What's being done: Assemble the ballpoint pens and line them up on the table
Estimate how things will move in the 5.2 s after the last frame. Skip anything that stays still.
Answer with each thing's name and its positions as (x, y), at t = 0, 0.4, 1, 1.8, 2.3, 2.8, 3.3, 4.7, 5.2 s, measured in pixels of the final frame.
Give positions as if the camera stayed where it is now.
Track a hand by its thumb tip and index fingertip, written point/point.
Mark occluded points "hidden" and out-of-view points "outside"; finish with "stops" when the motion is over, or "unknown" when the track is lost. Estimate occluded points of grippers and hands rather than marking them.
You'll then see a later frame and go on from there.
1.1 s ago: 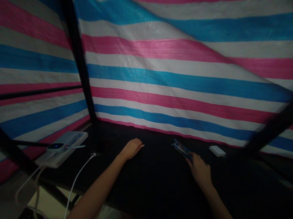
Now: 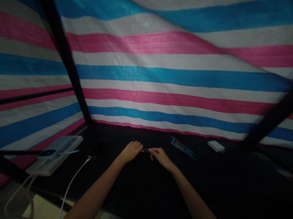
right hand: (150, 149)/(147, 152) (148, 152)/(147, 149) (149, 152)/(147, 146) (149, 152)/(145, 150) (148, 154)/(146, 146) (152, 152)/(149, 153) (151, 155)/(149, 153) (150, 153)/(149, 150) (151, 152)/(150, 154)

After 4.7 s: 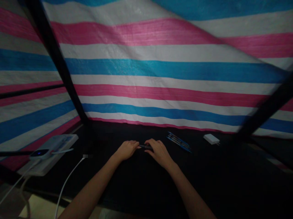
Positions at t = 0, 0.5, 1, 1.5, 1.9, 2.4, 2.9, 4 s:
black ballpoint pen: (142, 146) (143, 146) (144, 148) (158, 149) (160, 149) (161, 149) (159, 149) (142, 142)
left hand: (139, 147)/(137, 148) (139, 147)/(139, 147) (142, 150)/(143, 146) (138, 143)/(137, 138) (138, 143)/(137, 142) (139, 143)/(138, 140) (141, 148)/(139, 146) (135, 141)/(135, 135)
right hand: (146, 148)/(145, 145) (147, 147)/(146, 149) (146, 150)/(141, 142) (144, 150)/(149, 151) (147, 149)/(150, 152) (147, 149)/(150, 152) (145, 153)/(148, 150) (181, 142)/(179, 142)

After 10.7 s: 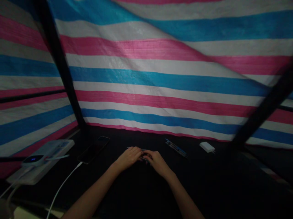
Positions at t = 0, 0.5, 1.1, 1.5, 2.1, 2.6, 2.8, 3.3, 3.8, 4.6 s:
blue ballpoint pen: (142, 156) (142, 154) (153, 155) (157, 156) (158, 156) (146, 159) (144, 166) (145, 162) (140, 150) (137, 147)
left hand: (142, 158)/(142, 155) (135, 151)/(136, 143) (136, 151)/(135, 148) (136, 151)/(134, 150) (136, 151)/(134, 152) (141, 158)/(138, 156) (141, 160)/(139, 159) (141, 163)/(140, 161) (134, 150)/(136, 142) (132, 149)/(134, 141)
right hand: (143, 156)/(141, 155) (147, 156)/(143, 158) (146, 153)/(151, 158) (144, 157)/(148, 161) (142, 158)/(146, 160) (146, 161)/(138, 154) (147, 160)/(139, 152) (150, 153)/(149, 147) (166, 148)/(166, 145) (176, 150)/(177, 149)

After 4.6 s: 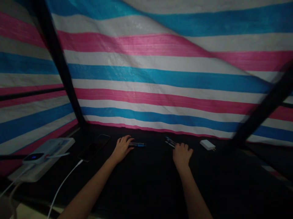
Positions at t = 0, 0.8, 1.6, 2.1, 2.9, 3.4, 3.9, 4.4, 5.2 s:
black ballpoint pen: (172, 144) (142, 151) stops
left hand: (132, 147)/(134, 140) (138, 151)/(139, 151) (136, 150)/(137, 152) (136, 150)/(137, 151) (136, 151)/(137, 153) (136, 152)/(138, 153) (134, 149)/(135, 150) (136, 152)/(137, 153) (137, 151)/(137, 152)
right hand: (177, 148)/(177, 147) (144, 152)/(143, 153) (144, 153)/(143, 157) (146, 151)/(144, 149) (145, 153)/(143, 150) (144, 154)/(142, 149) (151, 151)/(147, 150) (147, 156)/(145, 152) (147, 151)/(147, 149)

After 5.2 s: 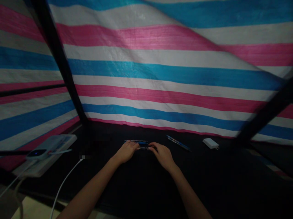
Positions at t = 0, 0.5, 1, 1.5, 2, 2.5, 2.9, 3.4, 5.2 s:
black ballpoint pen: (143, 148) (143, 148) (144, 148) (146, 145) (162, 151) (161, 152) (161, 152) (152, 153) (136, 141)
dark ballpoint pen: (178, 144) (178, 144) (178, 144) (178, 144) (178, 144) (178, 144) (178, 144) (178, 144) (138, 145)
left hand: (139, 148)/(138, 150) (139, 149)/(138, 150) (140, 148)/(140, 148) (143, 151)/(143, 142) (138, 145)/(138, 140) (138, 145)/(138, 143) (139, 146)/(138, 146) (143, 152)/(143, 151) unknown
right hand: (149, 148)/(149, 146) (149, 149)/(148, 149) (150, 147)/(147, 153) (149, 148)/(143, 143) (150, 148)/(152, 153) (147, 151)/(151, 155) (146, 153)/(149, 156) (148, 160)/(140, 147) (149, 150)/(147, 144)

